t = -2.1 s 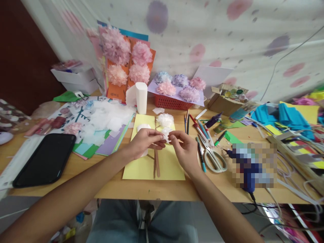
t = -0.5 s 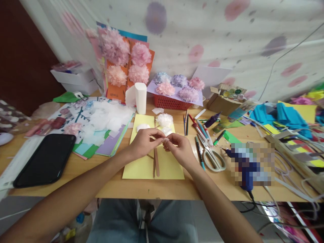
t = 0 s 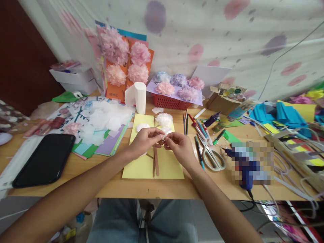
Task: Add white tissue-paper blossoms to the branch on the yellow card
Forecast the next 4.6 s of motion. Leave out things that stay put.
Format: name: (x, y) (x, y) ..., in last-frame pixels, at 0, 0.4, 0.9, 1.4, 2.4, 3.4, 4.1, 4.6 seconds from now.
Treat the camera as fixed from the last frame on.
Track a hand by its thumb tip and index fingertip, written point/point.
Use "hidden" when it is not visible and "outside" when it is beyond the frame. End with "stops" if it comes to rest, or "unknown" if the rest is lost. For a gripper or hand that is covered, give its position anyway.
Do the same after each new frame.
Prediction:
brown wooden pencil: (156, 161) (156, 161) (156, 161) (156, 161) (155, 153) (190, 126) (188, 126) (188, 126)
small white tissue-paper piece: (165, 136) (163, 136) (164, 135) (163, 135) (160, 130) (174, 128) stops
left hand: (167, 136)/(166, 137) (165, 135)/(164, 139) (168, 138)/(166, 140) (166, 134)/(163, 138) (161, 131)/(163, 131) (172, 130)/(172, 131) (170, 129)/(171, 132) (168, 129)/(170, 132)
right hand: (163, 138)/(163, 141) (165, 137)/(164, 139) (165, 137)/(164, 139) (163, 137)/(164, 139) (158, 166)/(158, 168) (193, 125)/(193, 128) (188, 126)/(188, 129) (188, 126)/(188, 129)

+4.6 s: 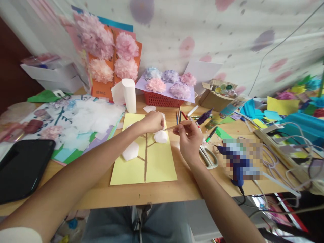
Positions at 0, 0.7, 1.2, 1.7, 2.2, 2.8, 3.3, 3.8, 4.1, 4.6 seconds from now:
brown wooden pencil: (179, 125) (180, 126) (181, 126) (155, 159) (152, 163) stops
small white tissue-paper piece: hidden hidden hidden hidden hidden (97, 112) (149, 127) (147, 129) (148, 131) (148, 132)
left hand: (160, 128)/(162, 132) (162, 130)/(164, 131) (165, 127)/(167, 125) (129, 112)/(132, 112) (112, 122)/(113, 121) (103, 110)/(105, 113) (153, 127)/(151, 130) (151, 130)/(151, 130) (151, 131)/(152, 134) (148, 132)/(149, 131)
right hand: (180, 125)/(180, 128) (179, 127)/(178, 129) (181, 127)/(180, 129) (159, 169)/(158, 173) (158, 160)/(150, 160) (156, 148)/(147, 148) (147, 128)/(149, 126) (151, 128)/(151, 125) (150, 129)/(152, 131) (152, 130)/(152, 129)

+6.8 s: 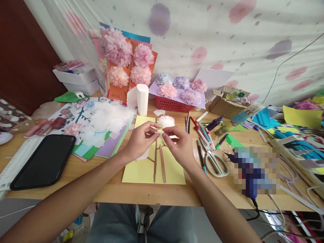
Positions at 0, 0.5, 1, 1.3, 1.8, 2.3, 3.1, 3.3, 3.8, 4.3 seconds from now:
brown wooden pencil: (163, 165) (163, 165) (163, 165) (163, 165) (163, 165) (168, 170) (188, 130) stops
small white tissue-paper piece: (160, 132) (163, 133) (161, 132) (160, 134) (160, 132) (168, 132) (171, 133) stops
left hand: (161, 134)/(160, 129) (164, 138)/(163, 130) (163, 133)/(162, 134) (161, 134)/(160, 136) (160, 133)/(159, 135) (166, 133)/(167, 134) (169, 132)/(171, 133) (170, 132)/(171, 134) (169, 132)/(171, 134) (168, 130)/(170, 129)
right hand: (164, 134)/(162, 133) (164, 131)/(165, 134) (163, 131)/(163, 135) (159, 135)/(161, 136) (168, 144)/(163, 142) (162, 183)/(167, 184) (188, 131)/(187, 131) (187, 131)/(187, 132) stops

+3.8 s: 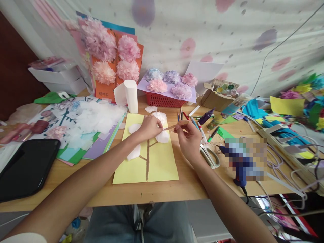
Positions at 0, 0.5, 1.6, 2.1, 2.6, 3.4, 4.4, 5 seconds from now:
brown wooden pencil: (177, 126) (177, 127) (179, 120) (147, 161) stops
left hand: (161, 129)/(163, 131) (160, 127)/(161, 126) (137, 133)/(140, 133) (120, 127)/(123, 127) unknown
right hand: (177, 127)/(176, 127) (177, 128)/(176, 128) (179, 126)/(179, 127) (155, 163)/(151, 165) (152, 130)/(146, 130) (160, 129)/(154, 127) (157, 130)/(151, 129) (157, 131)/(151, 130)

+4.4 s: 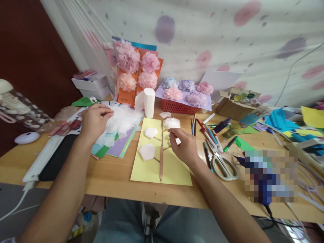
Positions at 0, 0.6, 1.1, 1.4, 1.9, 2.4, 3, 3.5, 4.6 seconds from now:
small white tissue-paper piece: hidden hidden hidden (104, 113) (163, 133) (162, 135) (161, 136) (162, 137) (163, 135)
left hand: (113, 113)/(113, 113) (110, 123)/(112, 124) (111, 118)/(111, 119) (113, 111)/(113, 111) (167, 131)/(165, 133) (162, 133)/(161, 132) (164, 132)/(162, 132) (166, 135)/(163, 133) (163, 133)/(164, 131)
right hand: (173, 135)/(167, 133) (172, 136)/(167, 134) (172, 136)/(167, 135) (172, 136)/(166, 134) (167, 132)/(166, 132) (167, 135)/(165, 134) (168, 139)/(161, 139) (163, 136)/(166, 138) (164, 139)/(165, 132)

